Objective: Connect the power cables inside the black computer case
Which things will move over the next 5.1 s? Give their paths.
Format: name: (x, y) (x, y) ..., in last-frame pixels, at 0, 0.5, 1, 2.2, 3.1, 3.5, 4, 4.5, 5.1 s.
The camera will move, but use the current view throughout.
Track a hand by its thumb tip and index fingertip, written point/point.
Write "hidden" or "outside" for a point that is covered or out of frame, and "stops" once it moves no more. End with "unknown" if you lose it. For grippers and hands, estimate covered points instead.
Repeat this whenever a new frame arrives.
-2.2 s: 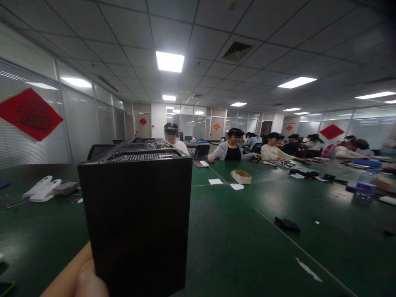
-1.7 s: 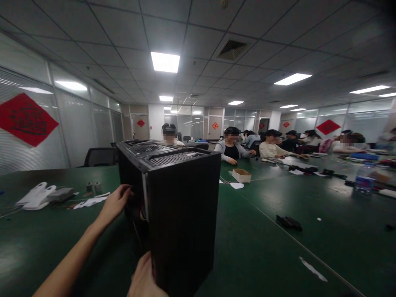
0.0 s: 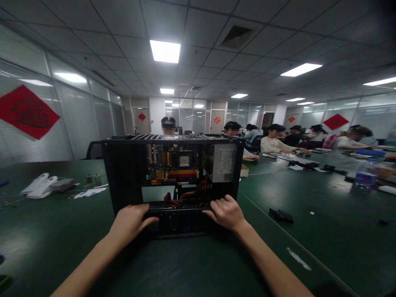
multicolored power cable bundle with connector: (184, 196) (184, 196) (174, 196) (191, 181) (189, 185) (185, 178) (188, 183) (183, 182) (183, 192)
left hand: (157, 217)/(148, 216) (157, 218)/(148, 216) (157, 219)/(149, 215) (185, 187)/(186, 158) (181, 184)/(184, 161) (178, 179)/(182, 161) (180, 179)/(183, 161) (172, 169)/(176, 164) (178, 181)/(182, 180)
right hand: (204, 208)/(215, 209) (201, 209)/(212, 208) (164, 206)/(169, 200) (185, 165)/(185, 171) (176, 168)/(174, 166) (177, 176)/(167, 163) (179, 173)/(170, 165) (179, 162)/(177, 151) (191, 181)/(189, 180)

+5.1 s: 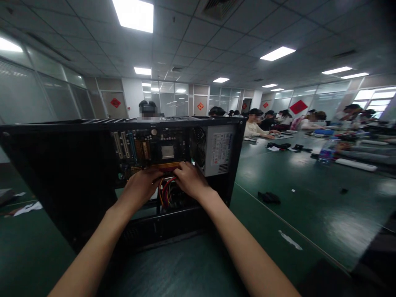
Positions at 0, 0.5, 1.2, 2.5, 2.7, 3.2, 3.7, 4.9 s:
left hand: (161, 179)/(166, 177) (161, 185)/(169, 183) (161, 184)/(164, 184) (160, 184)/(161, 184) (160, 183)/(162, 184) stops
right hand: (178, 177)/(175, 176) (175, 186)/(174, 183) (175, 188)/(175, 185) (174, 189)/(175, 185) (174, 189)/(174, 185) (175, 187)/(173, 186) (171, 183)/(167, 183) (175, 181)/(174, 182)

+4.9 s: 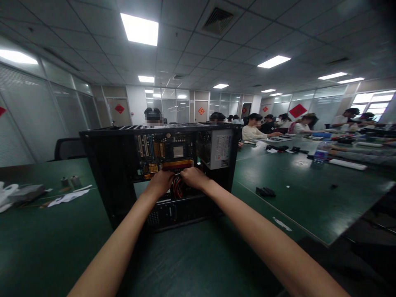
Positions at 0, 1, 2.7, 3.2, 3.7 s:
multicolored power cable bundle with connector: (178, 184) (179, 184) (185, 183) (186, 185) (176, 178)
left hand: (173, 178)/(175, 179) (175, 177)/(174, 180) (175, 182)/(177, 174) (177, 182)/(178, 175) (180, 184)/(178, 178)

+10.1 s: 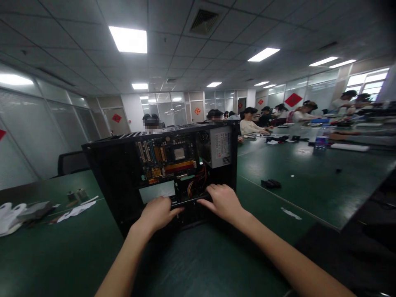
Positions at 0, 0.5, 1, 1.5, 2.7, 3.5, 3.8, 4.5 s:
multicolored power cable bundle with connector: (193, 186) (185, 188) (182, 183) (204, 152) (186, 154) (184, 159) (182, 162) (184, 181)
left hand: (182, 208)/(170, 211) (182, 206)/(180, 209) (178, 197)/(177, 187) (181, 158)/(180, 153) (175, 155)/(176, 143) (175, 158)/(177, 152) (173, 159)/(176, 153) (177, 174)/(183, 173)
right hand: (199, 200)/(208, 194) (173, 186)/(180, 187) (182, 174)/(175, 175) (198, 138)/(188, 131) (185, 143)/(180, 140) (181, 145)/(180, 146) (182, 146)/(177, 147) (191, 174)/(189, 175)

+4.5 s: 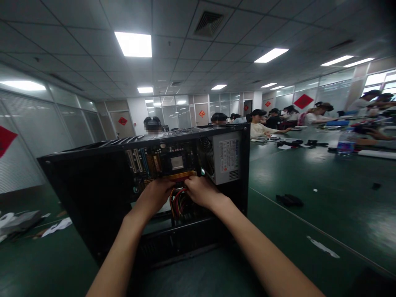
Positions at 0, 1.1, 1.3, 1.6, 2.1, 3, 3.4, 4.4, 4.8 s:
left hand: (173, 187)/(180, 186) (173, 196)/(178, 193) (173, 195)/(178, 192) (173, 194)/(176, 193) (175, 194)/(176, 193) (180, 206)/(175, 213) (180, 203)/(176, 210) (182, 197)/(175, 205) (177, 193)/(173, 199)
right hand: (189, 188)/(187, 188) (187, 197)/(187, 195) (187, 197)/(187, 195) (187, 197)/(188, 195) (185, 193)/(182, 192) (189, 191)/(186, 190) (190, 193)/(186, 193) (190, 190)/(189, 191) (190, 189)/(189, 190)

